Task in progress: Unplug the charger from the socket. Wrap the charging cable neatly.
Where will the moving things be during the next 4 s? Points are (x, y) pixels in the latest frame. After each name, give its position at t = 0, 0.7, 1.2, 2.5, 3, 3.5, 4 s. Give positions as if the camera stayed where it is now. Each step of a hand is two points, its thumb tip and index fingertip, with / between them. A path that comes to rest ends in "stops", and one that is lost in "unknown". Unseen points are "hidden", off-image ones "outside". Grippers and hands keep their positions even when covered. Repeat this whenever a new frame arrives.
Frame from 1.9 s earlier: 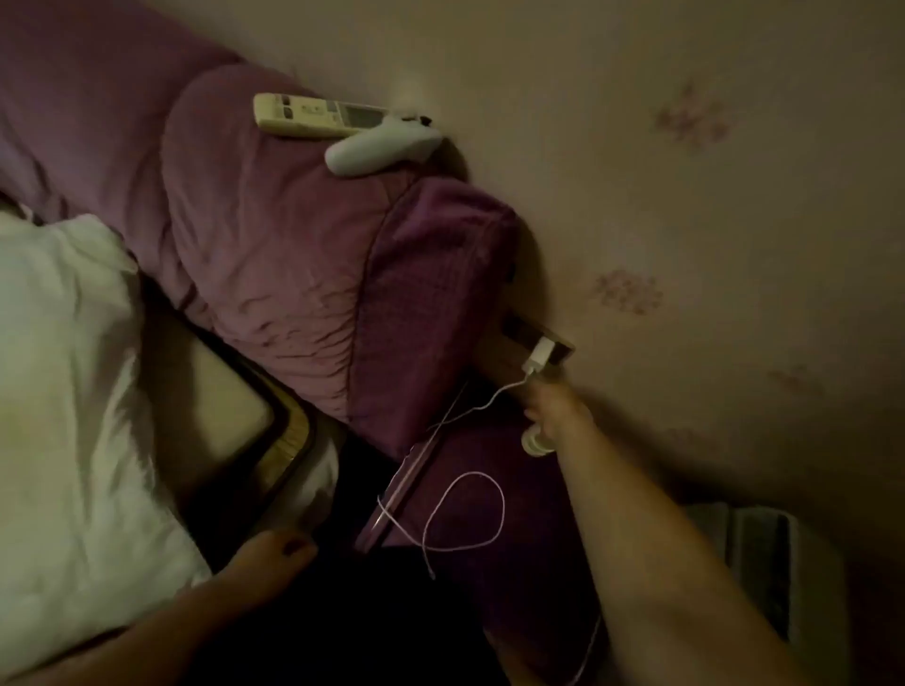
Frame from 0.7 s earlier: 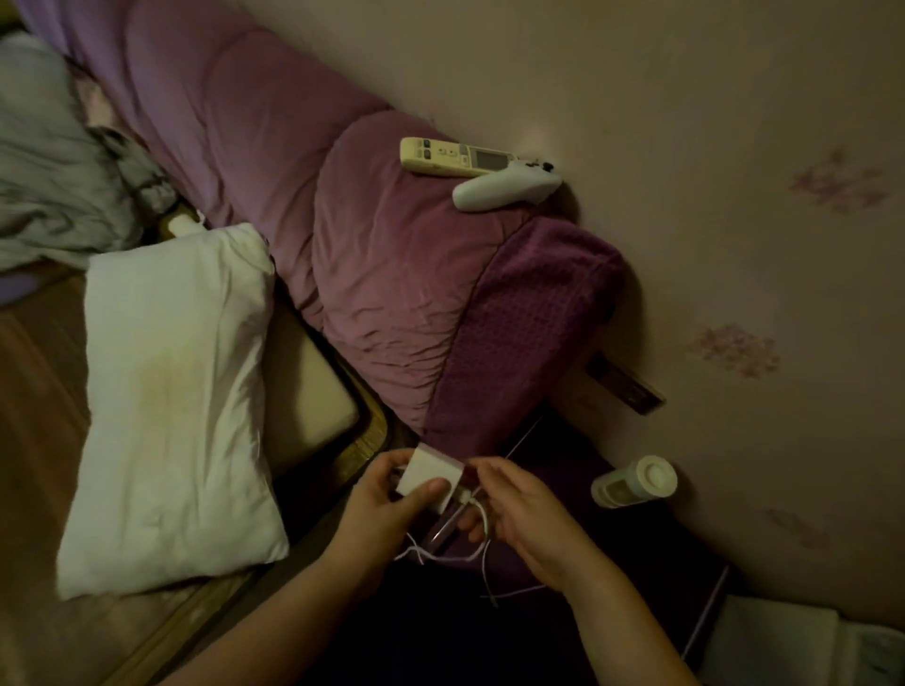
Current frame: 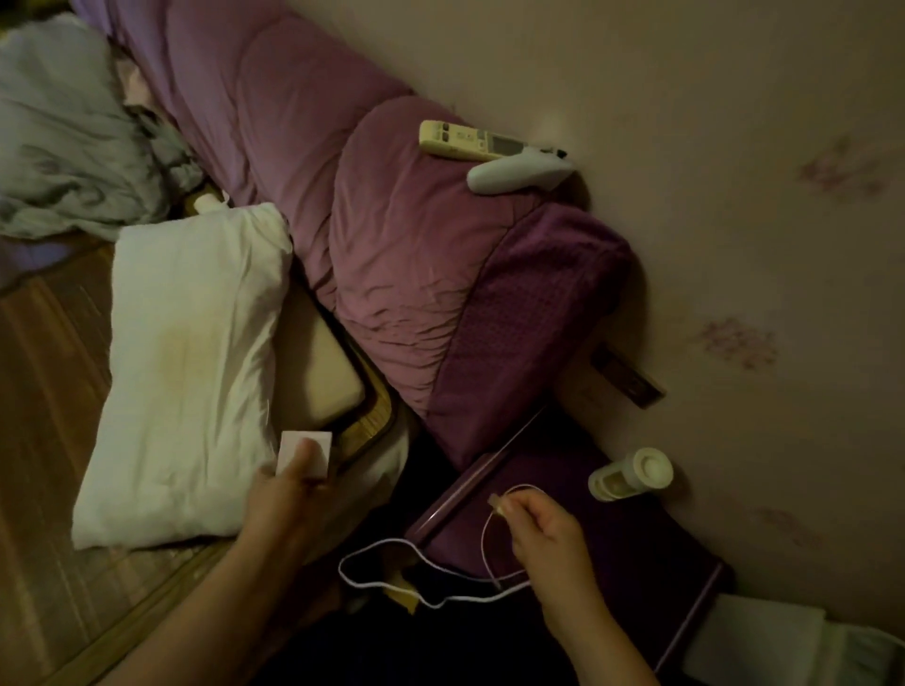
white charger plug: (304, 454) (337, 495) (365, 529) (345, 517) (348, 536) (372, 521) (393, 480)
white charging cable: (455, 577) (424, 548) (436, 502) (444, 511) (425, 510) (421, 501) (434, 485)
left hand: (317, 442)/(333, 450) (449, 473)/(463, 453) (423, 484)/(447, 475) (409, 464)/(391, 488) (428, 479)/(443, 500) (436, 463)/(445, 462) (428, 404)/(443, 415)
right hand: (495, 500)/(488, 517) (450, 479)/(442, 469) (442, 429)/(430, 421) (437, 491)/(438, 473) (422, 451)/(403, 416) (394, 437)/(409, 385) (416, 433)/(373, 483)

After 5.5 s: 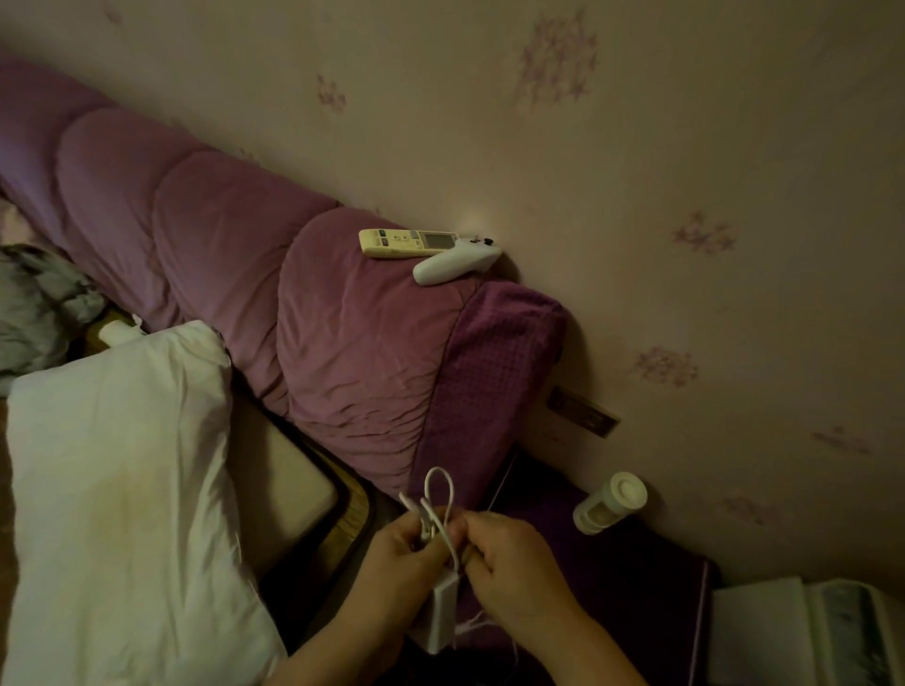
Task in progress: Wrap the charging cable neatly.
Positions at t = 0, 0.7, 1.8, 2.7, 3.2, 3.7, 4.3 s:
white charger plug: (438, 612) (412, 589) (438, 599) (433, 616) (424, 662) (397, 618) (411, 649)
white charging cable: (441, 530) (461, 546) (438, 505) (434, 508) (472, 557) (424, 513) (481, 553)
left hand: (463, 524)/(474, 521) (431, 502)/(435, 527) (445, 505)/(469, 509) (443, 515)/(452, 528) (497, 573)/(516, 529) (441, 522)/(456, 548) (464, 562)/(486, 548)
right hand: (456, 535)/(435, 526) (522, 507)/(511, 518) (459, 528)/(453, 536) (447, 559)/(437, 525) (455, 557)/(435, 526) (518, 581)/(506, 571) (459, 562)/(426, 510)

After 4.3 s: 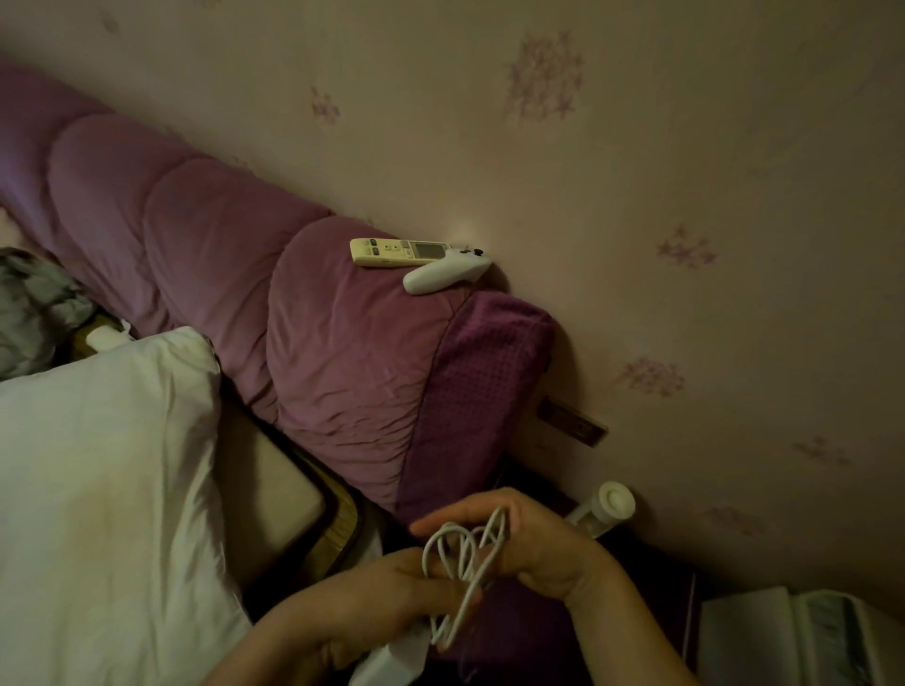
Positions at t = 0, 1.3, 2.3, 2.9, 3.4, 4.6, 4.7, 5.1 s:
white charger plug: (392, 661) (403, 645) (429, 610) (378, 558) (401, 640) hidden hidden hidden
white charging cable: (464, 563) (469, 541) (425, 490) (359, 448) (463, 526) (516, 593) (503, 539) (451, 505)
left hand: (448, 571)/(469, 557) (477, 541)/(480, 575) (439, 507)/(462, 511) (373, 449)/(391, 480) (476, 534)/(487, 532) (450, 643)/(439, 604) (482, 574)/(455, 550) (424, 547)/(408, 543)
right hand: (442, 571)/(410, 519) (456, 521)/(454, 516) (440, 492)/(424, 487) (456, 554)/(448, 562) (485, 493)/(490, 490) (478, 518)/(469, 506) (482, 498)/(469, 484) (422, 569)/(387, 517)

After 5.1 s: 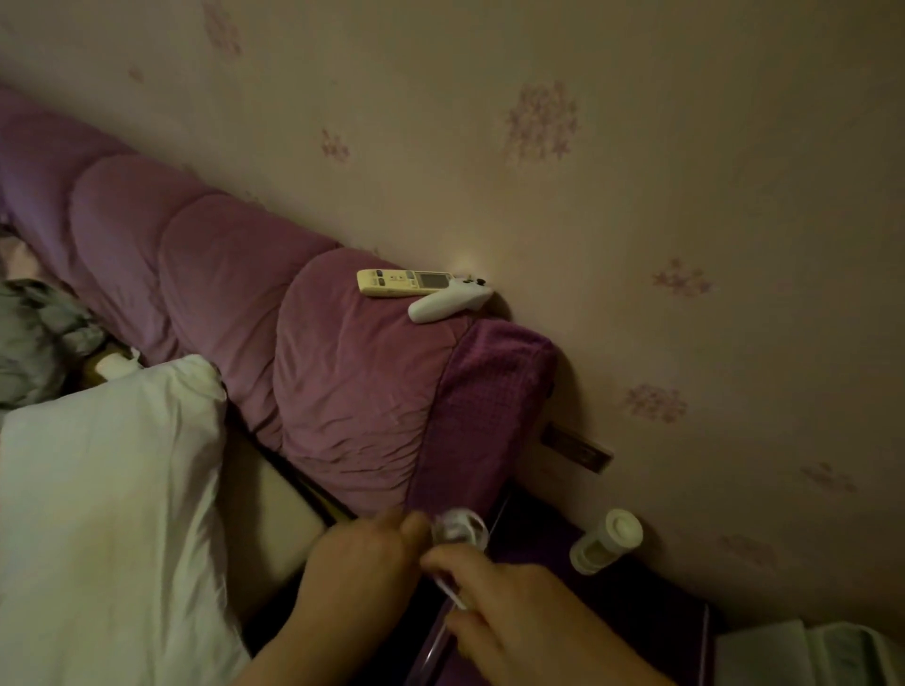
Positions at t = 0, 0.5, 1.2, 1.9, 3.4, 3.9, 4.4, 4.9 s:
white charger plug: hidden (430, 623) (434, 633) hidden (449, 604) (458, 604) outside outside
white charging cable: (457, 535) (447, 502) (449, 508) (463, 528) (457, 476) (470, 484) (502, 543) outside
left hand: (429, 578)/(413, 573) (448, 494)/(464, 518) (443, 514)/(454, 515) (475, 540)/(464, 502) (450, 509)/(470, 470) (466, 502)/(474, 489) (435, 596)/(449, 607) outside
right hand: (429, 600)/(393, 547) (470, 553)/(468, 546) (457, 594)/(478, 593) (481, 514)/(457, 496) (461, 467)/(438, 454) (449, 510)/(449, 474) (502, 546)/(489, 515) outside

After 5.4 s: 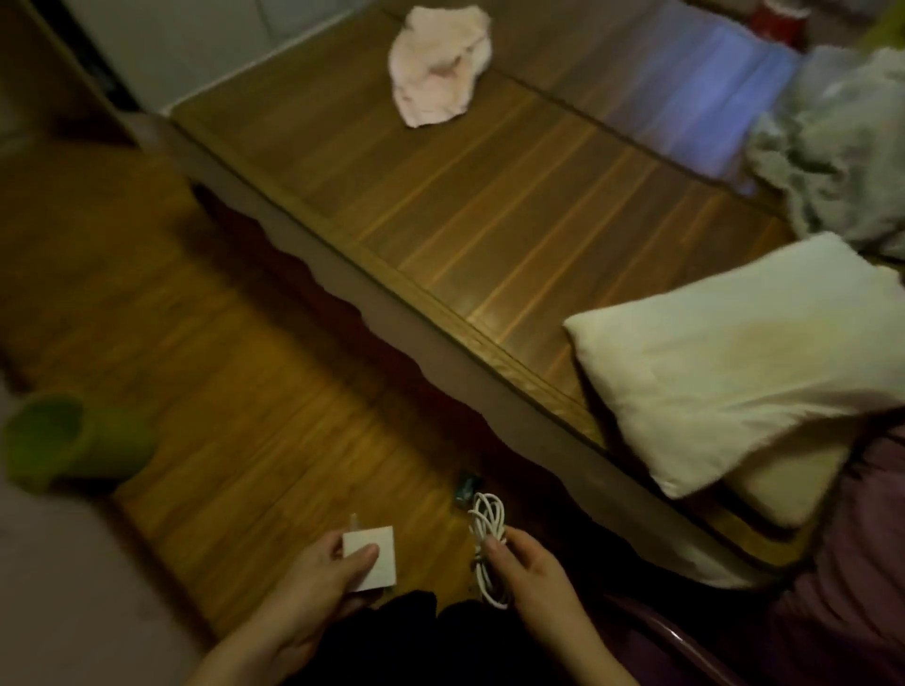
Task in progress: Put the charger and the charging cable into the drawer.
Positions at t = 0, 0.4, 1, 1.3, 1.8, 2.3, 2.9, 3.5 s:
white charger plug: (369, 557) (135, 500) (8, 247) outside outside outside outside outside
white charging cable: (489, 545) (252, 441) (108, 213) (79, 189) (24, 121) outside outside outside
left hand: (376, 555)/(378, 547) (178, 507)/(176, 492) (54, 278)/(39, 289) (12, 255)/(11, 263) outside outside outside outside
right hand: (480, 540)/(470, 537) (244, 436)/(242, 440) (102, 214)/(96, 218) (65, 185)/(77, 198) (15, 121)/(27, 133) outside outside outside

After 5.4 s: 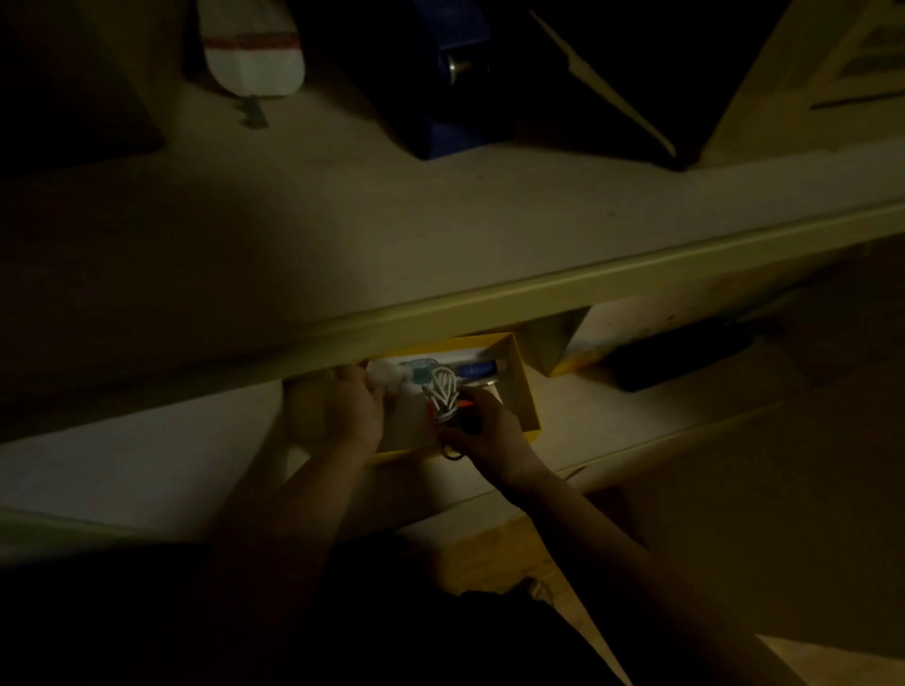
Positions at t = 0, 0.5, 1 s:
white charger plug: (380, 376) (361, 384) (361, 384)
white charging cable: (445, 403) (376, 403) (362, 412)
right hand: (439, 428)/(443, 395) (402, 406)/(396, 395) (387, 414)/(378, 382)

